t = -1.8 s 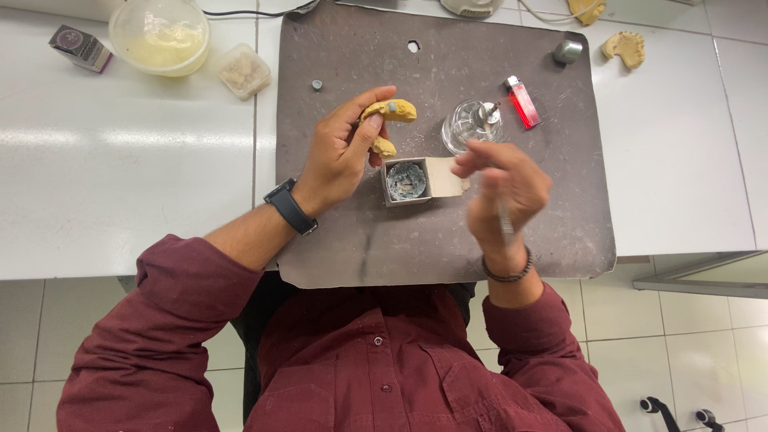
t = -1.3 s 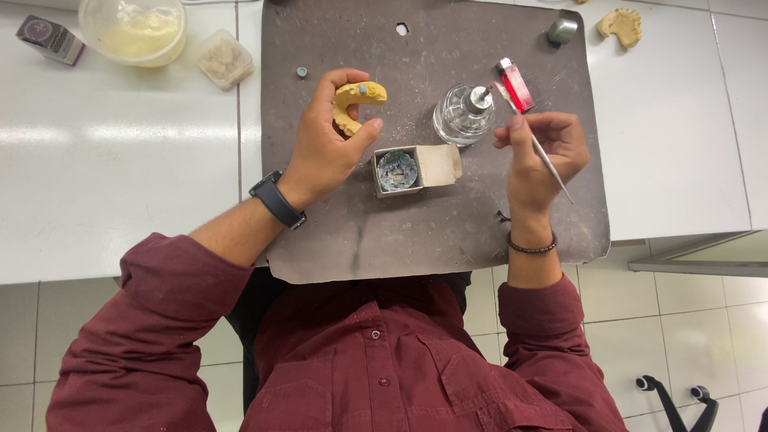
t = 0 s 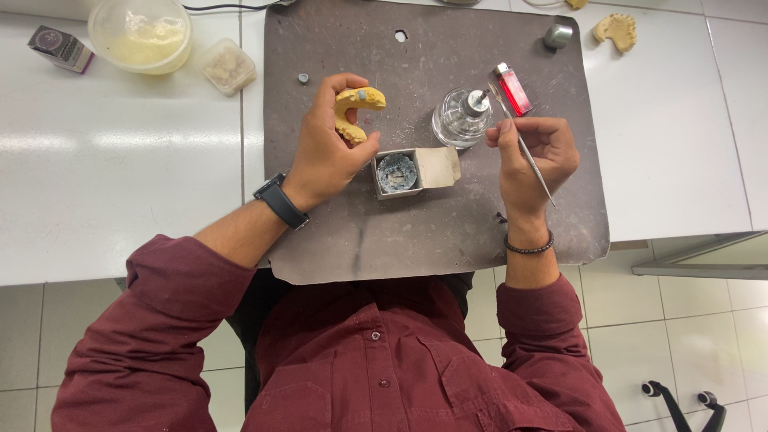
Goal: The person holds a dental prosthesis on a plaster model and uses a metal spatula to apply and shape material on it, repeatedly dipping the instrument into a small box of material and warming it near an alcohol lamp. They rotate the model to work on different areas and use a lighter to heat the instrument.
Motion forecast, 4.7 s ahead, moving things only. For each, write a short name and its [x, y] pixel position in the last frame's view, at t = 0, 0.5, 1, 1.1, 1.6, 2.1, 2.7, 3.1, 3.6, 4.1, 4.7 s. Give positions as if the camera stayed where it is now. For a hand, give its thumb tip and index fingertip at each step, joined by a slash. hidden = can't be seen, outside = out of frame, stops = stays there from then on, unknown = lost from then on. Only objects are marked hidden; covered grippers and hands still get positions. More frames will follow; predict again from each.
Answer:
yellow plaster dental model with blue wax: [354, 107] [350, 107] [352, 109] [353, 109] [362, 119] [368, 127] stops
metal wax spatula: [523, 146] [467, 189] [459, 184] [461, 181] [507, 176] [445, 168] [439, 170] [438, 169] [437, 170] [437, 169] [714, 127]
left hand: [379, 138]/[363, 86] [381, 135]/[354, 84] [383, 135]/[357, 86] [384, 134]/[358, 87] [391, 141]/[361, 105] [385, 143]/[367, 116] [381, 142]/[367, 119] [381, 140]/[367, 118] [379, 140]/[366, 119] [379, 141]/[365, 119] [383, 139]/[362, 112]
right hand: [508, 119]/[517, 125] [434, 176]/[446, 179] [424, 172]/[437, 172] [424, 170]/[437, 172] [457, 160]/[470, 152] [405, 142]/[421, 147] [398, 142]/[413, 148] [397, 142]/[413, 148] [397, 142]/[411, 148] [396, 141]/[411, 147] [683, 86]/[675, 90]

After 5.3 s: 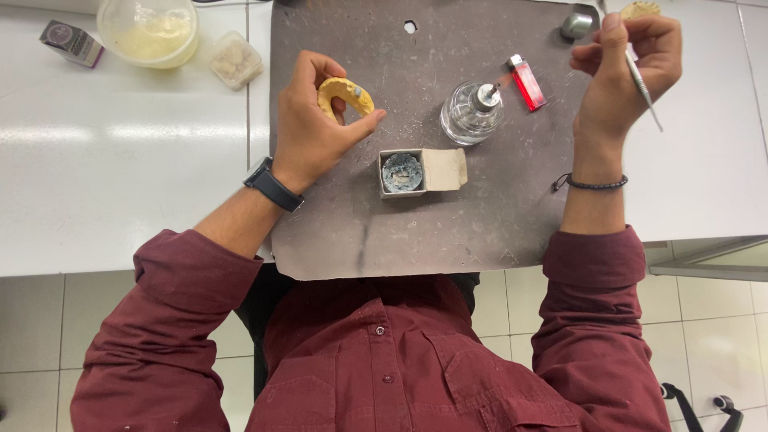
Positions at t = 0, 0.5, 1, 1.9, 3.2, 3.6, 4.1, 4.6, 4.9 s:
yellow plaster dental model with blue wax: [344, 96] [338, 66] [349, 74] [358, 76] [368, 98] stops
metal wax spatula: [634, 72] [621, 81] [582, 93] [592, 94] [500, 153] [473, 127] [465, 141] [462, 143] [459, 145]
left hand: [382, 114]/[342, 78] [366, 99]/[332, 29] [373, 107]/[349, 34] [381, 117]/[351, 48] [397, 136]/[372, 69] [397, 130]/[364, 70] [396, 125]/[365, 71] [396, 126]/[370, 74] [395, 125]/[370, 75]
right hand: [616, 13]/[619, 27] [580, 56]/[590, 67] [531, 81]/[552, 88] [540, 87]/[557, 92] [453, 135]/[465, 127] [423, 109]/[444, 109] [417, 114]/[437, 118] [412, 117]/[432, 120] [410, 118]/[431, 122]

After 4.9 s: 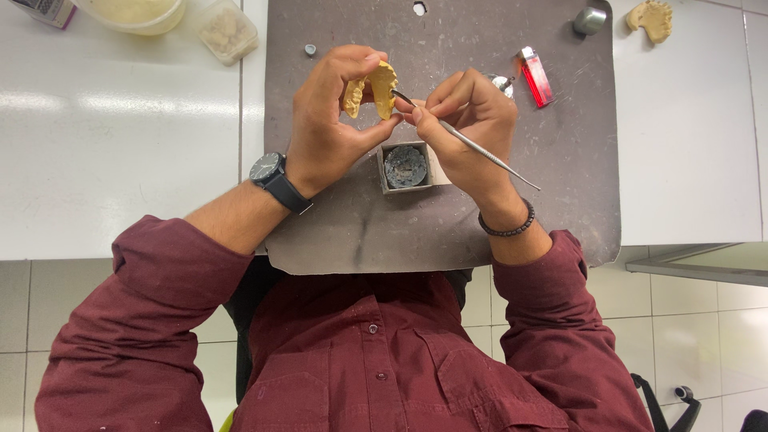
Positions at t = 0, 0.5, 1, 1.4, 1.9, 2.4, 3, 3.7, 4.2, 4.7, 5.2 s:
yellow plaster dental model with blue wax: [374, 86] [374, 87] [374, 87] [373, 81] [363, 66] [365, 68] [363, 67] [364, 68] [370, 75] [380, 92] [380, 95]
metal wax spatula: [466, 140] [465, 141] [467, 144] [575, 124] [568, 130] [562, 130] [560, 131] [473, 179] [531, 168] [474, 144] [464, 147]
left hand: [399, 115]/[377, 61] [399, 115]/[377, 60] [401, 118]/[375, 58] [399, 119]/[375, 45] [388, 106]/[361, 24] [388, 107]/[367, 32] [384, 107]/[362, 30] [389, 106]/[367, 27] [391, 111]/[375, 38] [388, 125]/[392, 55] [387, 128]/[393, 59]
right hand: [416, 109]/[437, 114] [415, 109]/[436, 114] [418, 107]/[439, 114] [536, 83]/[553, 94] [543, 93]/[552, 107] [537, 93]/[546, 105] [527, 99]/[539, 108] [431, 160]/[446, 167] [468, 139]/[484, 136] [422, 122]/[439, 126] [414, 122]/[427, 128]

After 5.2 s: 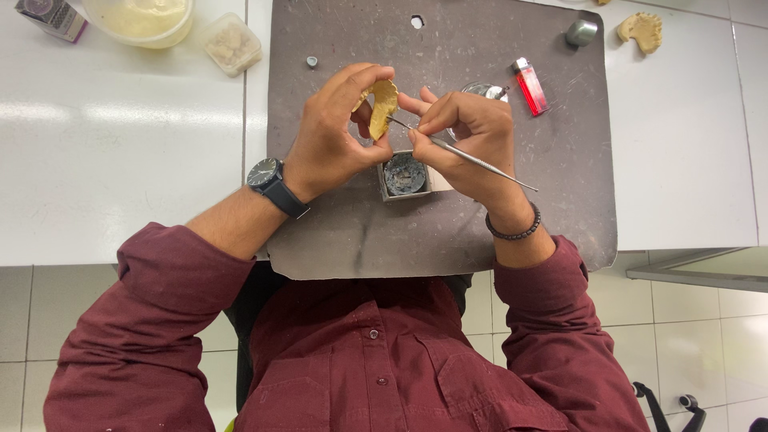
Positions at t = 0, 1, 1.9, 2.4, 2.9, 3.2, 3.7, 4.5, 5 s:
yellow plaster dental model with blue wax: [379, 104] [380, 105] [373, 95] [365, 84] [366, 83] [367, 83] [368, 84] [372, 85] [381, 93]
metal wax spatula: [462, 154] [465, 153] [581, 143] [548, 154] [543, 149] [543, 149] [548, 146] [465, 188] [513, 165]
left hand: [387, 136]/[392, 69] [387, 137]/[392, 71] [388, 130]/[381, 58] [384, 119]/[370, 52] [387, 122]/[374, 50] [385, 122]/[374, 48] [384, 121]/[371, 51] [389, 121]/[376, 51] [390, 129]/[384, 55]
right hand: [413, 130]/[426, 136] [414, 130]/[427, 138] [554, 102]/[565, 116] [526, 116]/[541, 124] [523, 110]/[535, 118] [523, 111]/[536, 118] [524, 112]/[538, 118] [428, 171]/[441, 172] [459, 145]/[471, 136]

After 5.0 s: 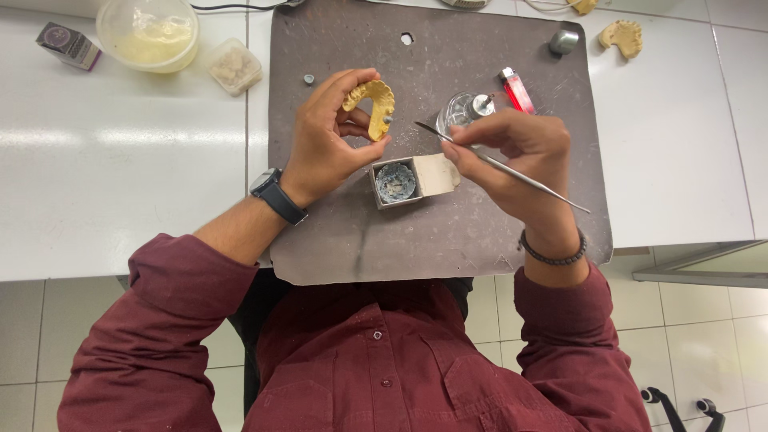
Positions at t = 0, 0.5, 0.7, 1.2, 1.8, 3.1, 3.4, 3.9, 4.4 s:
yellow plaster dental model with blue wax: [374, 104] [383, 121] [382, 123] [383, 123] [382, 125] [389, 125] [384, 126] [389, 112] [387, 117]
metal wax spatula: [503, 167] [470, 156] [467, 158] [464, 158] [463, 159] [461, 141] [449, 129] [454, 123] [455, 129]
left hand: [385, 138]/[376, 70] [386, 151]/[391, 89] [384, 152]/[393, 92] [383, 152]/[395, 96] [383, 152]/[394, 96] [382, 159]/[389, 99] [373, 169]/[383, 81] [300, 176]/[292, 170] [299, 171]/[288, 173]
right hand: [450, 150]/[461, 141] [420, 140]/[438, 143] [420, 141]/[436, 146] [415, 141]/[430, 147] [416, 143]/[431, 149] [423, 114]/[418, 108] [408, 113]/[408, 109] [415, 105]/[415, 100] [413, 109]/[413, 103]

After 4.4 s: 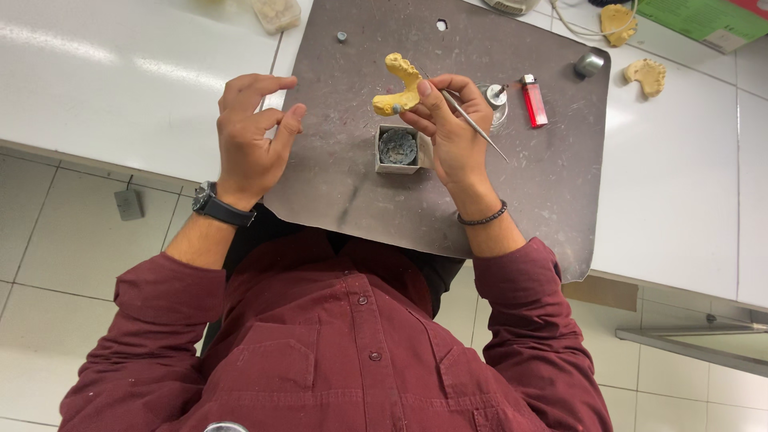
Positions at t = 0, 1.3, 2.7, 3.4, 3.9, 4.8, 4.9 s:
yellow plaster dental model with blue wax: [402, 88] [407, 90] [405, 102] [407, 102] [387, 66] [377, 50] [378, 52]
metal wax spatula: [463, 114] [472, 118] [466, 125] [467, 124] [537, 171] [510, 161] [508, 157]
left hand: [308, 117]/[298, 117] [305, 117]/[299, 119] [372, 59]/[375, 60] [400, 134]/[421, 49] [389, 98]/[392, 14] [379, 83]/outside [379, 85]/outside
right hand: [428, 84]/[429, 81] [434, 85]/[434, 83] [431, 95]/[434, 93] [433, 95]/[435, 93] [539, 118]/[494, 119] [502, 128]/[512, 130] [502, 130]/[510, 132]

